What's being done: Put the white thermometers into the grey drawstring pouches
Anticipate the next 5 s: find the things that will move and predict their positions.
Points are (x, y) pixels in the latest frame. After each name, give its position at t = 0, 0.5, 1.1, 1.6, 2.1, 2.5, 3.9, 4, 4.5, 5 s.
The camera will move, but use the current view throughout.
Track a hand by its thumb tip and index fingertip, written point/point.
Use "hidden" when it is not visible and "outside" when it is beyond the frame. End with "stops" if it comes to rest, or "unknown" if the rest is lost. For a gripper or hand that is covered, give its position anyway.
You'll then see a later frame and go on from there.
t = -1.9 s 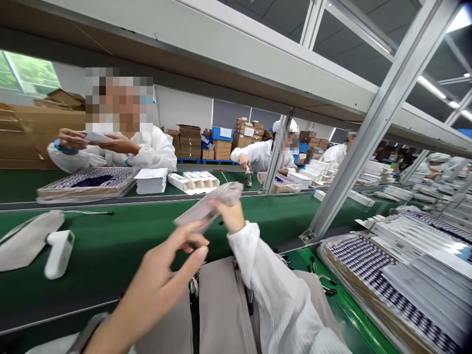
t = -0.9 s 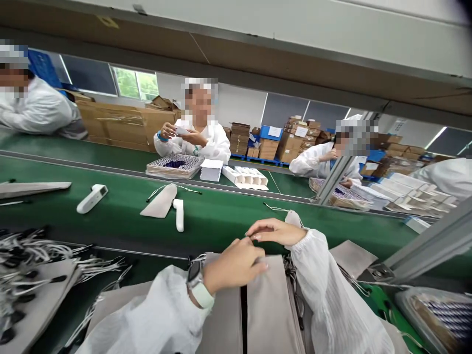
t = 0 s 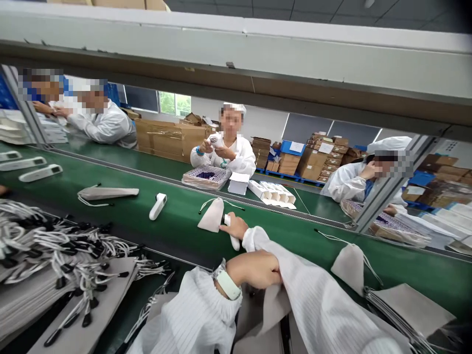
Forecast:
white thermometer: (232, 233) (306, 232) hidden hidden hidden hidden hidden hidden hidden hidden
grey drawstring pouch: (273, 307) (269, 325) (265, 299) (299, 295) (313, 242) (307, 254) (383, 278) stops
white thermometer: (158, 206) (158, 206) (158, 206) (158, 206) (158, 206) (158, 206) (158, 206) (158, 206) (246, 228) (309, 224)
grey drawstring pouch: hidden hidden hidden outside outside outside outside outside (269, 349) (317, 350)
left hand: (284, 282)/(276, 286) (296, 265)/(289, 274) (285, 229)/(285, 236) (312, 259)/(292, 279) (300, 265)/(291, 270) (277, 293)/(273, 289) (283, 304)/(289, 292) (268, 296)/(276, 286) (256, 285)/(263, 290) (298, 304)/(275, 294)
right hand: (225, 230)/(228, 220) (305, 215)/(315, 202) (296, 240)/(289, 249) (343, 224)/(334, 229) (302, 233)/(310, 225) (307, 250)/(312, 242) outside (379, 270)/(370, 241) (242, 238)/(249, 227) (304, 224)/(304, 206)

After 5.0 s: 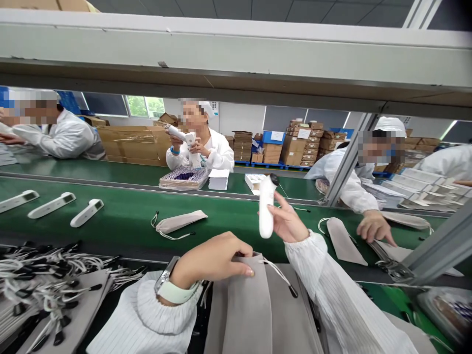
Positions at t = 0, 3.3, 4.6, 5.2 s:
grey drawstring pouch: (248, 305) (328, 246) stops
grey drawstring pouch: hidden (341, 242) (256, 299) (264, 304)
left hand: (256, 276)/(237, 273) (211, 246)/(231, 254) (257, 284)/(255, 275) (257, 272)/(260, 272)
right hand: (265, 207)/(268, 192) (352, 243)/(341, 239) (266, 283)/(259, 271) (268, 278)/(267, 281)

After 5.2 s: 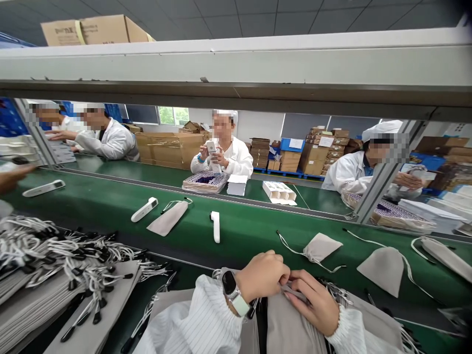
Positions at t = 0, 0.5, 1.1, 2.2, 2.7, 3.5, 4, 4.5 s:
white thermometer: (215, 226) (215, 226) (257, 221) hidden hidden hidden hidden hidden
grey drawstring pouch: (288, 323) (288, 312) (288, 309) hidden (437, 302) (319, 253) (432, 271) (432, 271)
white thermometer: (145, 209) (145, 209) (145, 209) (145, 209) (145, 209) (145, 209) (196, 227) (209, 205)
grey drawstring pouch: hidden hidden hidden hidden hidden (307, 349) (299, 331) (293, 315)
left hand: (280, 285)/(283, 286) (300, 284)/(288, 291) (298, 287)/(289, 283) unknown
right hand: (293, 293)/(291, 296) (294, 221)/(285, 228) (267, 212)/(273, 195) (309, 220)/(311, 227) (285, 268)/(273, 245) (318, 244)/(325, 235) (211, 221)/(216, 216) (245, 206)/(251, 193)

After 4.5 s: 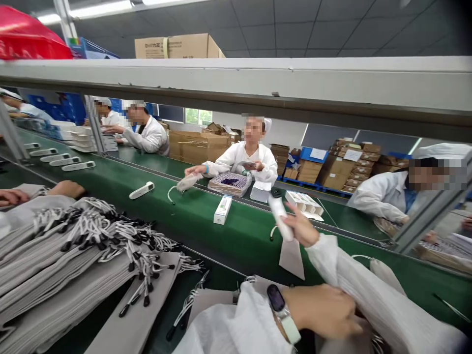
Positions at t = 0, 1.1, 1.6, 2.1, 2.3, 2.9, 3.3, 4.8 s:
grey drawstring pouch: (339, 345) (359, 320) (371, 346) (338, 262) (331, 269) outside stops
left hand: (367, 339)/(362, 328) (357, 294)/(340, 306) (366, 263)/(373, 292) unknown

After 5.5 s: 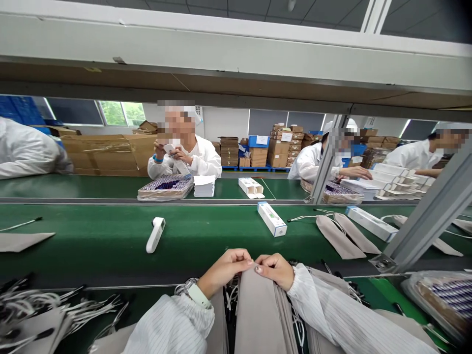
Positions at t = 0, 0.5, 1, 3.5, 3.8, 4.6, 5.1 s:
white thermometer: (156, 234) (156, 234) (171, 234) hidden hidden hidden hidden
grey drawstring pouch: (260, 313) (250, 309) hidden (274, 283) outside (304, 285) (317, 249)
left hand: (255, 262)/(250, 270) (258, 273)/(259, 262) (250, 258)/(252, 264) (248, 265)/(220, 306) (261, 269)/(246, 317) (265, 286)/(260, 266) (257, 273)/(255, 271)
right hand: (256, 271)/(269, 282) (171, 244)/(180, 241) (180, 231)/(184, 217) (290, 212)/(283, 216) (229, 309)/(227, 257) (271, 235)/(270, 224) (261, 271)/(263, 260)

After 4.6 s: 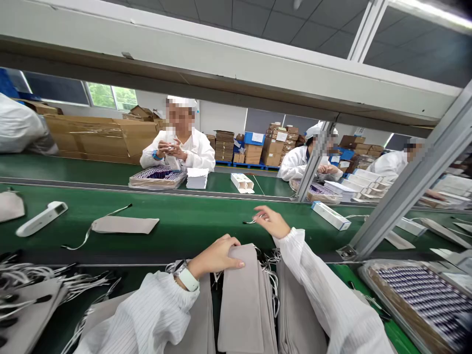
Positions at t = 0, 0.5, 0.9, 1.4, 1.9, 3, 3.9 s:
grey drawstring pouch: (271, 254) (287, 230) stops
left hand: (246, 263)/(244, 249) (241, 253)/(239, 252) (242, 252)/(241, 256) stops
right hand: (256, 223)/(256, 214) (245, 253)/(248, 244) (244, 257)/(247, 255) stops

